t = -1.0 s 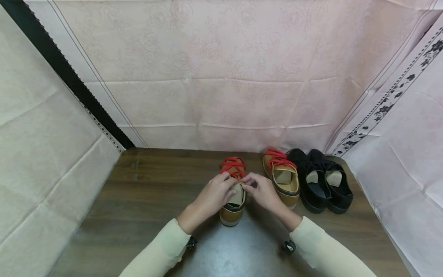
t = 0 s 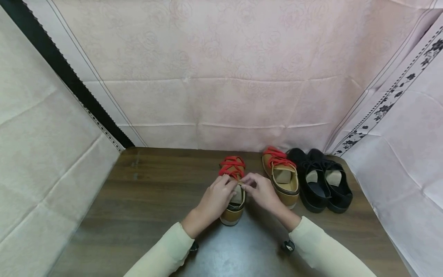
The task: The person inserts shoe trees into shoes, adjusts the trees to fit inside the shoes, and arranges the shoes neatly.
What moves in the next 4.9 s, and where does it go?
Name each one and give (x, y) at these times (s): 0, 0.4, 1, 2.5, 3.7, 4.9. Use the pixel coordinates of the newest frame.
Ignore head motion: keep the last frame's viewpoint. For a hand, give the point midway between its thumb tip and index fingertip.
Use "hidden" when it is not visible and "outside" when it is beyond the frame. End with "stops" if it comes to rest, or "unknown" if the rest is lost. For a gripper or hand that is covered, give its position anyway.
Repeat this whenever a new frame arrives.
left hand: (236, 189) (234, 186) (234, 184) (232, 184) (229, 182) (228, 190)

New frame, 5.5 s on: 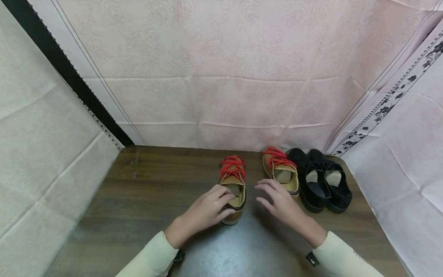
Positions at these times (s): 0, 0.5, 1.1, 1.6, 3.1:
right hand: (254, 193) (260, 194) (266, 193) (272, 192) unknown

